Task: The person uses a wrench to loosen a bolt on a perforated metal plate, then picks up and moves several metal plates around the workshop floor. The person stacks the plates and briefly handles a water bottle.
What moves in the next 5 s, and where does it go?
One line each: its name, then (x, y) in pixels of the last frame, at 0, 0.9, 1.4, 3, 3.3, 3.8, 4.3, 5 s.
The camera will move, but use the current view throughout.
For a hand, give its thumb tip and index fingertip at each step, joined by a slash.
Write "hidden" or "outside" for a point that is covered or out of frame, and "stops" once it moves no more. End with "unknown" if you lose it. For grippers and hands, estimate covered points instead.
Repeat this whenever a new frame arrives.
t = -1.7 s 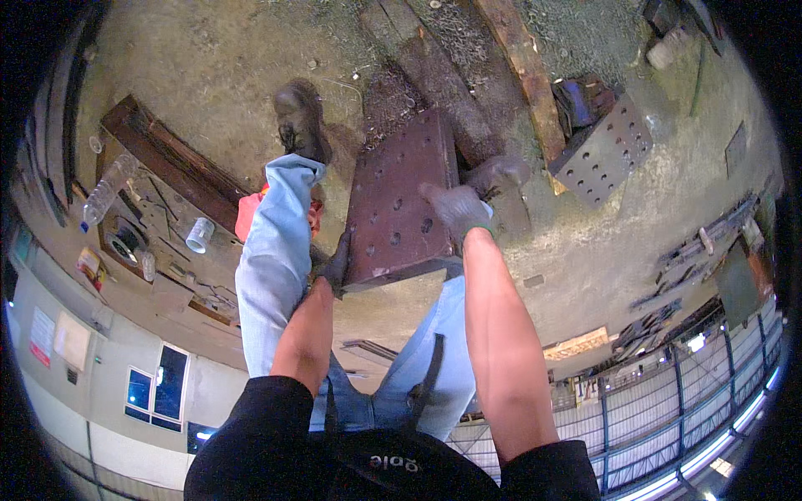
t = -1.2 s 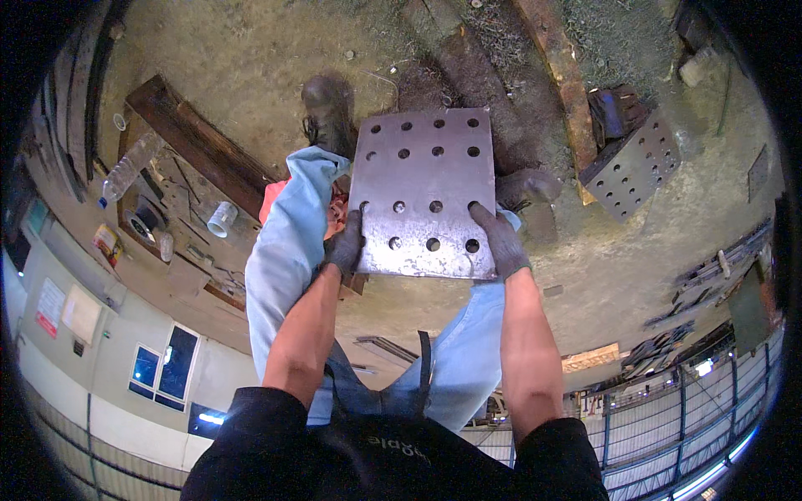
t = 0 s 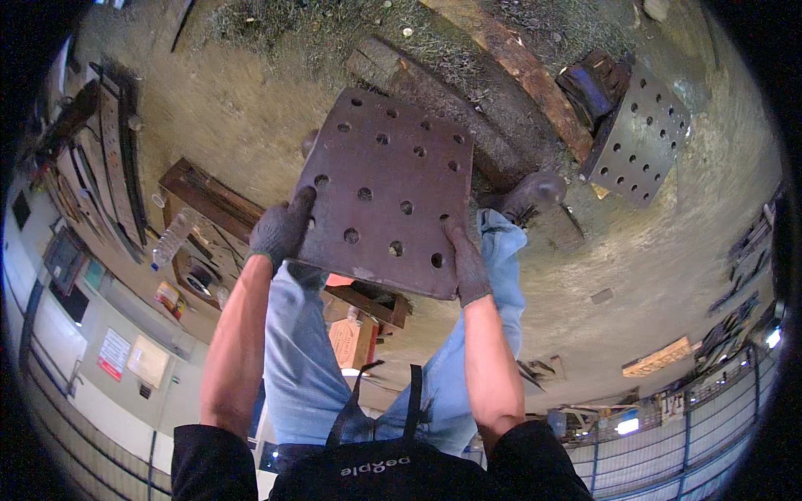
perforated steel plate: (388, 188) (371, 157) (379, 147) (487, 70) (484, 83) (471, 76) stops
left hand: (312, 192)/(298, 221) (298, 98)/(267, 118) (308, 88)/(282, 109) outside/(401, 15) (434, 36)/(396, 60) (314, 83)/(307, 91) (276, 68)/(273, 80) (340, 366)/(339, 357)
right hand: (451, 224)/(443, 220) (451, 194)/(420, 187) (452, 180)/(427, 176) (565, 128)/(541, 124) (528, 147)/(527, 152) (449, 217)/(452, 221) (673, 62)/(657, 69) (616, 346)/(619, 354)

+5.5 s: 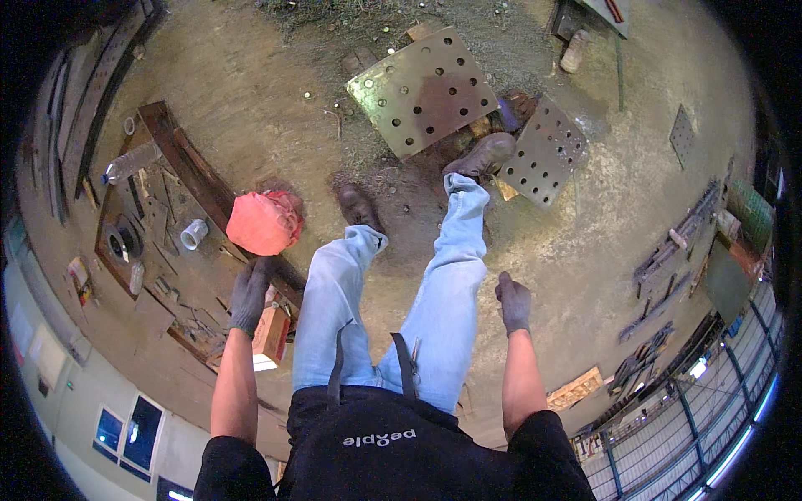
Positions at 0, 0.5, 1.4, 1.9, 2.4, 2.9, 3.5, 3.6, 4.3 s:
left hand: (264, 262)/(269, 263) (257, 295)/(264, 296) (300, 330)/(302, 331) (302, 358)/(307, 365) (317, 338)/(335, 320) (338, 394)/(345, 403) (397, 367)/(397, 358) (442, 363)/(436, 356) (500, 378)/(492, 371)
right hand: (504, 281)/(501, 293) (492, 305)/(492, 302) (515, 289)/(513, 290) (541, 280)/(535, 285) (518, 359)/(515, 364) (536, 364)/(531, 361) (575, 362)/(566, 362) (581, 369)/(574, 370) (642, 326)/(634, 323)

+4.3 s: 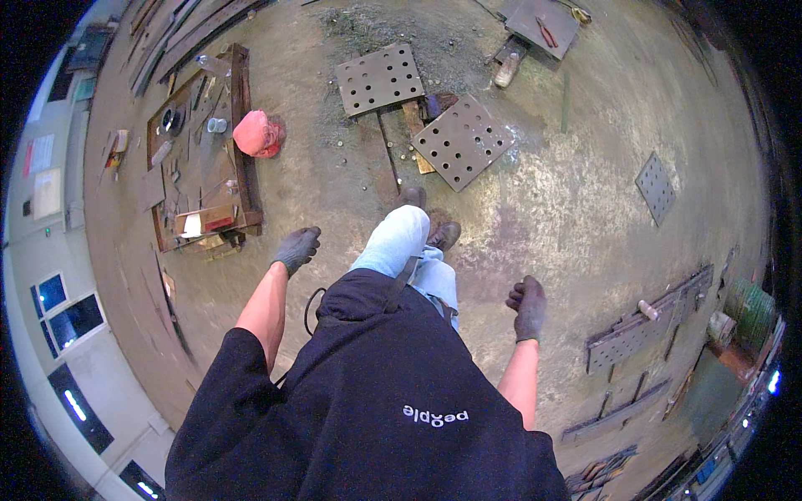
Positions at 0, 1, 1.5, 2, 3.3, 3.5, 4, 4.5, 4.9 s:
left hand: (317, 230)/(319, 236) (337, 156)/(340, 165) (329, 188)/(332, 195) (331, 158)/(334, 168) (335, 171)/(339, 181) (336, 169)/(344, 179) (346, 188)/(361, 201) (437, 151)/(442, 164) (430, 183)/(443, 188)
right hand: (530, 281)/(523, 283) (519, 285)/(512, 291) (550, 240)/(545, 247) (529, 250)/(525, 258) (536, 266)/(532, 274) (552, 264)/(545, 273) (610, 153)/(606, 169) (522, 91)/(530, 103) (494, 102)/(500, 113)

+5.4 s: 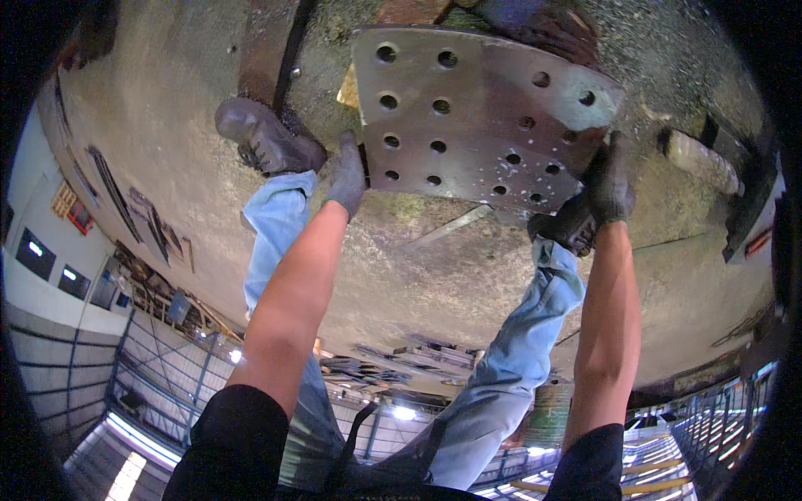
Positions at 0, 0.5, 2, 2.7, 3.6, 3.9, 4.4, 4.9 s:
perforated steel plate with white specks: (476, 119) (472, 118) (460, 137) (465, 138) (470, 115) (475, 114) (458, 93) (524, 89)
blue and brown work gloves: (539, 25) (539, 25) (509, 21) (674, 237) stops
left hand: (351, 131)/(378, 143) (349, 139)/(371, 136) (346, 166)/(355, 156) (335, 180)/(357, 169) (319, 128)/(345, 155) (323, 127)/(330, 165) (289, 32)/(285, 94) outside
right hand: (597, 145)/(596, 136) (594, 138)/(590, 147) (555, 36)/(564, 29) (585, 192)/(585, 189) (585, 189)/(562, 186) (585, 180)/(564, 175) (598, 204)/(560, 200) (620, 182)/(594, 180)

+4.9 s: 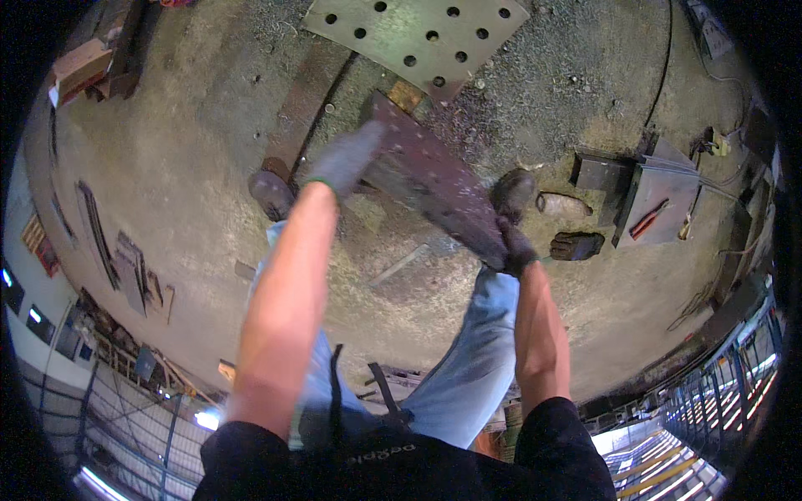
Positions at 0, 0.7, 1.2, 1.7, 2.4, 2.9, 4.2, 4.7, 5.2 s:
perforated steel plate with white specks: (436, 182) (405, 185) (394, 213) (351, 152) (343, 126) (340, 139) stops
left hand: (379, 125)/(375, 138) (375, 143)/(355, 155) (341, 179)/(323, 192) (286, 104)/(287, 130) (265, 81)/(267, 99) (243, 338)/(249, 336) (173, 366)/(180, 359) (132, 340)/(144, 337) (37, 165)/(43, 165)
right hand: (500, 218)/(488, 220) (474, 219)/(458, 218) (478, 238)/(466, 238) (445, 177)/(439, 179) (411, 168)/(408, 183) (630, 307)/(625, 304) (382, 387)/(379, 395) (244, 298)/(277, 292) (241, 338)/(250, 339)

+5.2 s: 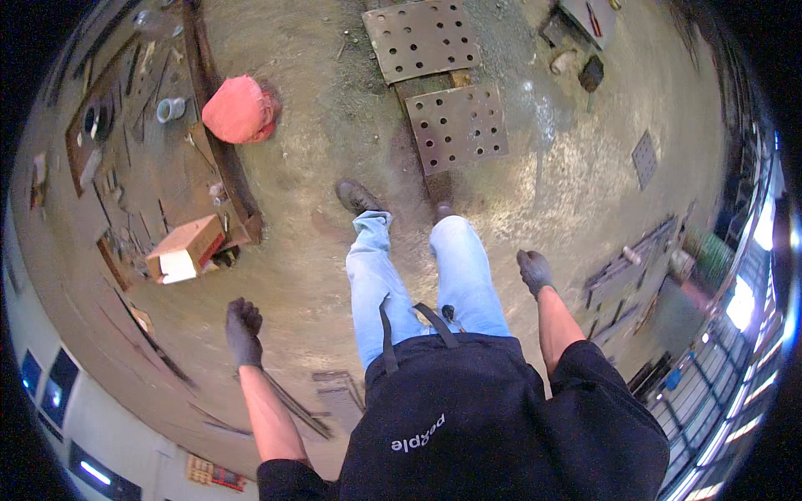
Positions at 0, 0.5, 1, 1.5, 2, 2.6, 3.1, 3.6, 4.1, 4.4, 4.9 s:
perforated steel plate with white specks: (457, 127) (457, 127) (457, 127) (454, 117) (452, 123) (453, 121) (446, 121) (444, 121) (444, 124) (442, 124) (440, 114)
left hand: (238, 302)/(246, 300) (323, 126)/(335, 139) (376, 114)/(381, 131) (440, 84)/(429, 85) (459, 87)/(437, 88) (460, 92)/(448, 81) (464, 90)/(447, 85) (456, 87)/(437, 85) (390, 85)/(390, 83) (378, 94)/(393, 99) (386, 92)/(403, 97)
right hand: (521, 253)/(523, 256) (465, 238)/(461, 246) (453, 165)/(446, 173) (478, 162)/(465, 155) (482, 156)/(474, 154) (474, 159)/(463, 157) (476, 158)/(464, 158) (473, 156)/(462, 159) (476, 156)/(469, 151) (479, 163)/(476, 157) (472, 155)/(470, 149)

